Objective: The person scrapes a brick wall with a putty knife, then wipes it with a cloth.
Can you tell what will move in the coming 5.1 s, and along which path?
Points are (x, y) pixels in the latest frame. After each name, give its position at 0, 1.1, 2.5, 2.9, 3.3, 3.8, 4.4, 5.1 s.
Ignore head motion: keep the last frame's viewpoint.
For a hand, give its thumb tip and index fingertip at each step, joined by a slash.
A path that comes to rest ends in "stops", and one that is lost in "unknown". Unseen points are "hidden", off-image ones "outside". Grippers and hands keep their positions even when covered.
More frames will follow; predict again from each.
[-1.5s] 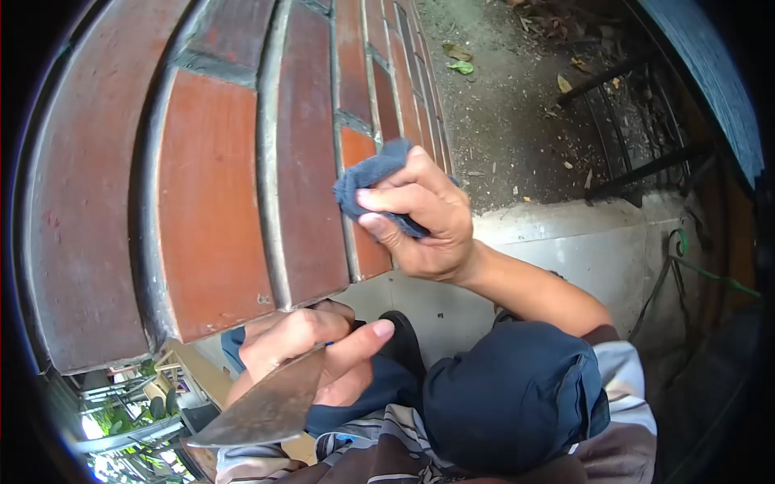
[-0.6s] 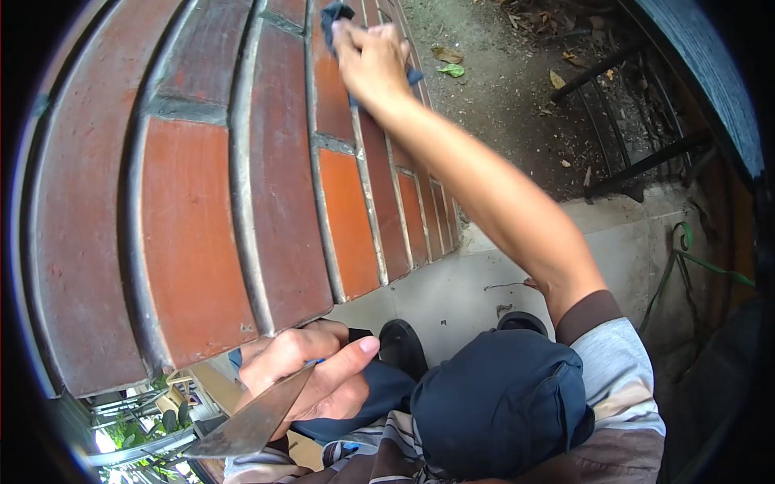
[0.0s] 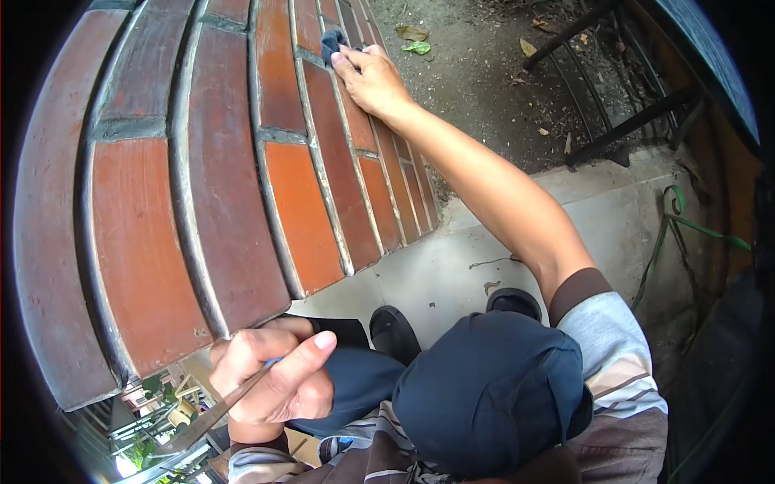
dark blue-grey cloth with red stripes: (333, 45) (422, 176) (457, 167) (420, 338) (571, 174) (550, 181) (483, 221) (224, 178)
putty knife with blue and black handle: (236, 394) (255, 376) (227, 371) (316, 340) (299, 357) (312, 357) (314, 361) (331, 341)
left hand: (313, 349)/(324, 328) (317, 353)/(323, 332) (296, 354)/(322, 338) (318, 383)/(348, 358) (304, 398)/(329, 371) (297, 402)/(331, 371) (294, 406)/(331, 376) (303, 389)/(342, 359)
right hand: (330, 56)/(336, 49) (425, 194)/(428, 164) (461, 158)/(462, 150) (426, 336)/(415, 325) (576, 170)/(583, 143) (554, 178)/(563, 153) (491, 193)/(490, 185) (254, 219)/(238, 185)

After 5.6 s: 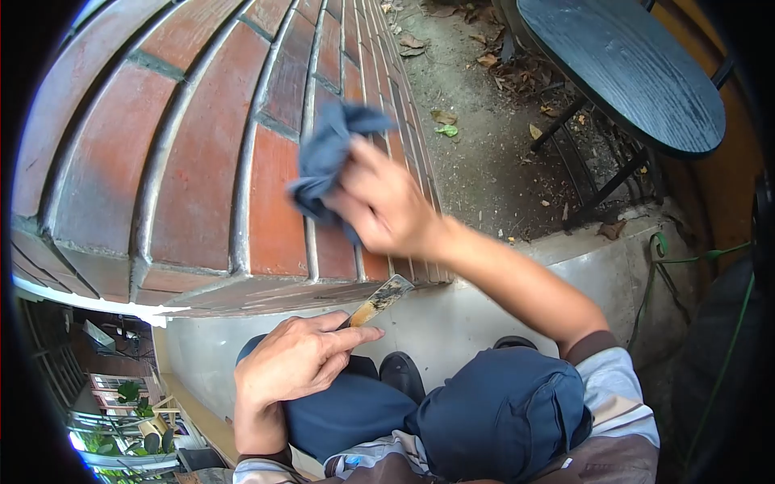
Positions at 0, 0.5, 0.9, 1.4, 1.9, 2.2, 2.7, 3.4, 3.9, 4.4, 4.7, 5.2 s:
dark blue-grey cloth with red stripes: (329, 155) (264, 107) (424, 205) (498, 332) (635, 248) (666, 207) (641, 224) (498, 289) (455, 269) (471, 272) (473, 276) (296, 328)
putty knife with blue and black handle: (367, 311) (379, 290) (423, 286) (483, 238) (678, 85) (681, 70) (669, 69) (444, 191) (376, 197) (427, 139) (435, 134) (493, 162)
left hand: (340, 353)/(373, 329) (344, 330)/(378, 309) (406, 325)/(446, 293) (508, 328)/(543, 252) (510, 414)/(566, 382) (456, 463)/(501, 446) unknown
right hand: (331, 189)/(330, 178) (285, 151)/(282, 140) (432, 211)/(425, 204) (505, 312)/(492, 298) (692, 174)/(657, 195) (732, 121)/(687, 124) (722, 132)/(662, 158) (513, 298)/(524, 262) (474, 282)/(490, 225) (502, 226)/(467, 196) (509, 225)/(474, 192) (551, 223)/(526, 185)

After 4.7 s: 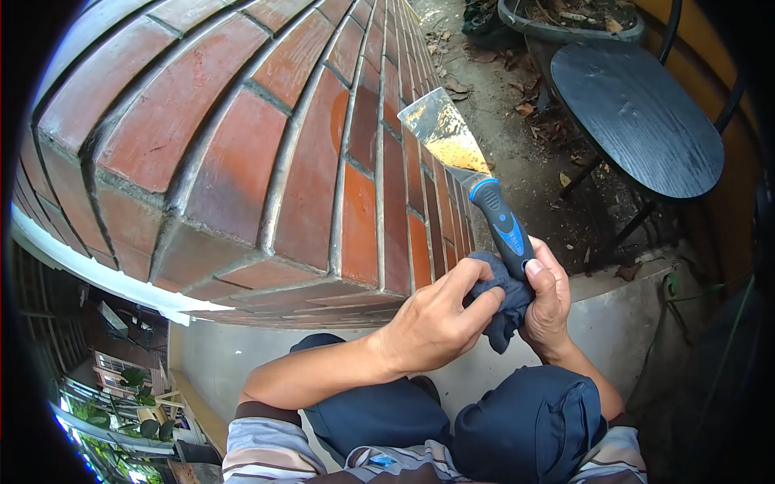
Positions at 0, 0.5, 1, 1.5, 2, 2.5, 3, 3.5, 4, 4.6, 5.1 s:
dark blue-grey cloth with red stripes: (503, 296) (391, 309) (389, 311) (387, 293) (401, 291) (391, 290) (383, 289) (366, 294) (337, 302) (307, 309) (336, 271)
putty knife with blue and black handle: (482, 186) (524, 210) (475, 208) (462, 174) (467, 193) (488, 227) (495, 240) (486, 224) (485, 218) (484, 211) (480, 195)
left hand: (479, 313)/(500, 290) (370, 306)/(380, 287) (360, 341)/(329, 293) (307, 284)/(303, 315) (372, 310)/(331, 297) (382, 303)/(339, 281) (356, 287)/(346, 268) (326, 293)/(331, 269) unknown
right hand: (533, 259)/(508, 233) (566, 260)/(549, 228) (497, 249)/(506, 223) (475, 211)/(481, 188) (477, 225)/(481, 206) (497, 251)/(502, 234) (499, 264)/(504, 248) (495, 242)/(496, 228) unknown

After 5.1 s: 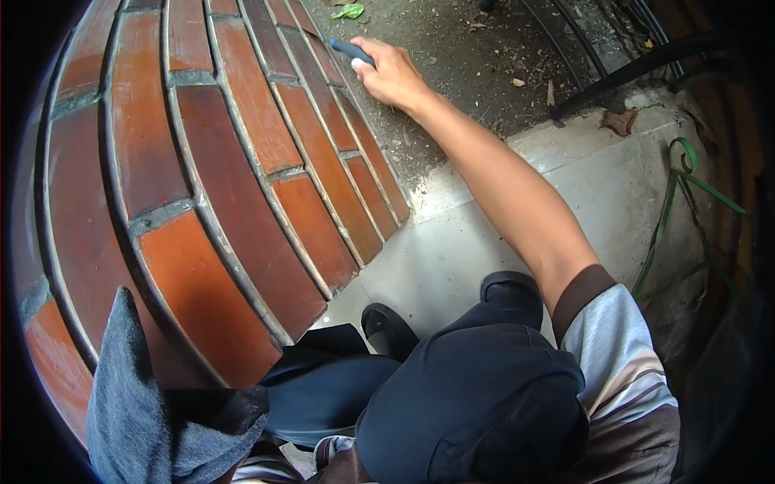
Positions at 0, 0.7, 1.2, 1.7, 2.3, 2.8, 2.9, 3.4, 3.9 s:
dark blue-grey cloth with red stripes: (145, 411) (163, 403) (181, 412) (189, 409) (193, 398) (195, 400) (190, 401) (190, 399) (193, 385)
putty knife with blue and black handle: (337, 45) (355, 81) (412, 189) (383, 121) (390, 118) (439, 228) (425, 203) (422, 194) (361, 86)
right hand: (359, 64)/(354, 46) (379, 102)/(372, 78) (440, 224)/(439, 194) (414, 151)/(407, 123) (420, 144)/(412, 116) (467, 258)/(460, 227) (456, 239)/(447, 209) (453, 231)/(445, 199) (385, 108)/(380, 85)

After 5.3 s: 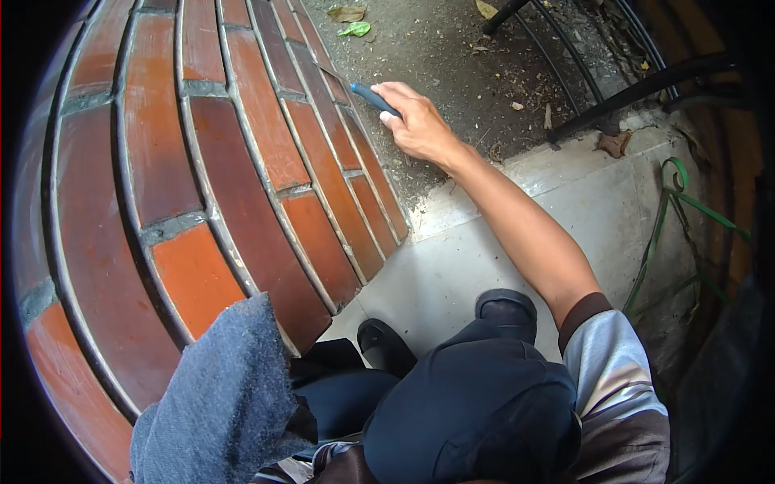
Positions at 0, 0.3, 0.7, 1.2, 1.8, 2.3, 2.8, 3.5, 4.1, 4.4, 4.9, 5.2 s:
dark blue-grey cloth with red stripes: (218, 405) (220, 399) (219, 399) (217, 398) hidden outside (428, 282) (322, 58) (338, 77) (347, 88) (344, 99) (314, 35)
putty knife with blue and black handle: (357, 88) (346, 68) (346, 65) (350, 69) hidden hidden hidden hidden hidden hidden hidden hidden
right hand: (388, 110)/(374, 86) (375, 94)/(363, 72) stops

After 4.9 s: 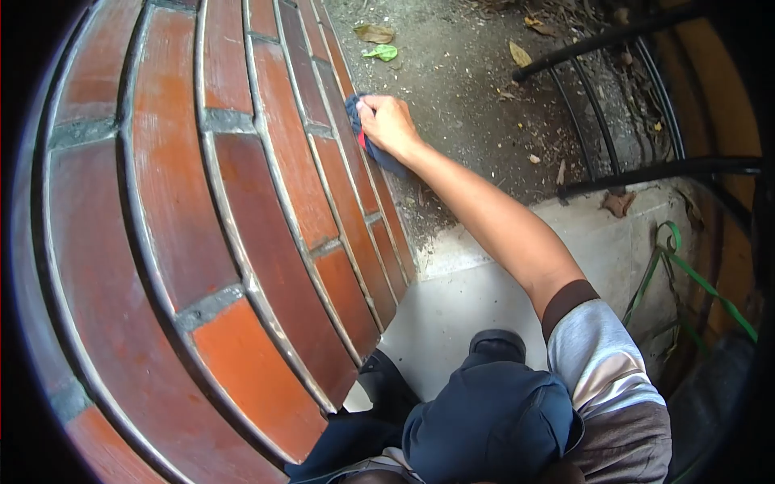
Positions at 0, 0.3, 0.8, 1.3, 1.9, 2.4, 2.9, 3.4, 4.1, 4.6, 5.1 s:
dark blue-grey cloth with red stripes: (366, 131) (338, 52) (356, 97) (419, 305) (386, 189) (418, 277) (392, 218) (413, 287) (445, 309) (362, 167) (321, 70)
left hand: outside/(149, 482) (145, 448)/(116, 434) (142, 453)/(114, 444) unknown
right hand: (360, 105)/(363, 115) (333, 37)/(334, 42) (343, 77)/(347, 82) (417, 298)/(423, 305) (374, 154)/(379, 164) (416, 264)/(417, 269) (391, 204)/(393, 214) (413, 268)/(411, 256) (449, 300)/(445, 289) (366, 175)/(362, 158) (329, 69)/(327, 61)

